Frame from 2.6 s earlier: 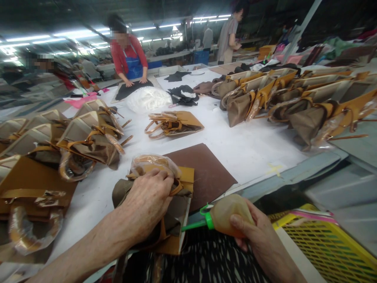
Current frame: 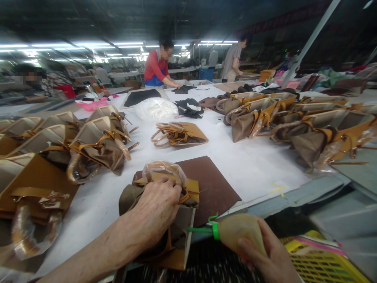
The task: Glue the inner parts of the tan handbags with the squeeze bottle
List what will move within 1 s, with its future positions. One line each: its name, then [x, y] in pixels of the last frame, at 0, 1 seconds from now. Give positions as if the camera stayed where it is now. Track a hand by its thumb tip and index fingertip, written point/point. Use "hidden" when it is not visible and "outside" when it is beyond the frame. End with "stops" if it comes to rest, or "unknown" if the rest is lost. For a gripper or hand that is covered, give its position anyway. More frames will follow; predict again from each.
glue squeeze bottle with green nozzle: [237, 233] [228, 189]
tan handbag with brown lining: [162, 220] [156, 197]
left hand: [172, 201]/[176, 200] [170, 172]/[174, 177]
right hand: [240, 232]/[241, 224] [227, 189]/[233, 182]

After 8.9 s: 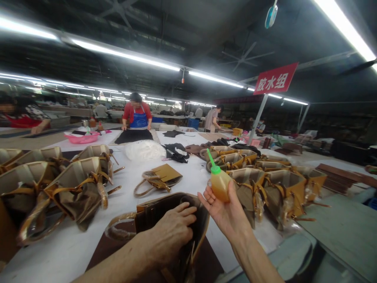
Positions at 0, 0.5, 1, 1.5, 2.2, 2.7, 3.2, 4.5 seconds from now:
glue squeeze bottle with green nozzle: [220, 183] [212, 190] [187, 199] [184, 206] [205, 206] [210, 216] [215, 226] [215, 238]
tan handbag with brown lining: [170, 236] [158, 245] [136, 253] [146, 238] [150, 233] outside outside outside
left hand: [191, 245]/[188, 242] [132, 243]/[127, 260] [116, 229]/[111, 239] [146, 212]/[134, 207] [141, 189]/[145, 191] [144, 234]/[149, 233] [149, 250]/[152, 249] [153, 252]/[151, 250]
right hand: [229, 181]/[213, 183] [217, 184]/[203, 190] [193, 190]/[179, 195] [190, 195]/[175, 206] [210, 196]/[195, 206] unknown

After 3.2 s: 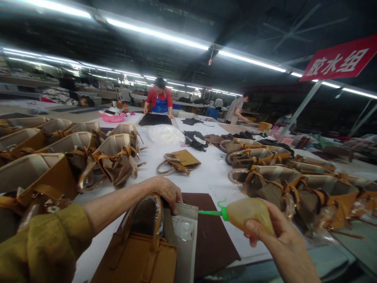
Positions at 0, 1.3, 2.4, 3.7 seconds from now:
glue squeeze bottle with green nozzle: [246, 215] [244, 226] [245, 240] [247, 247]
tan handbag with brown lining: [150, 245] [151, 248] hidden [152, 254]
right hand: [248, 217]/[252, 203] [245, 230]/[253, 212] [249, 238]/[252, 224] [247, 248]/[252, 231]

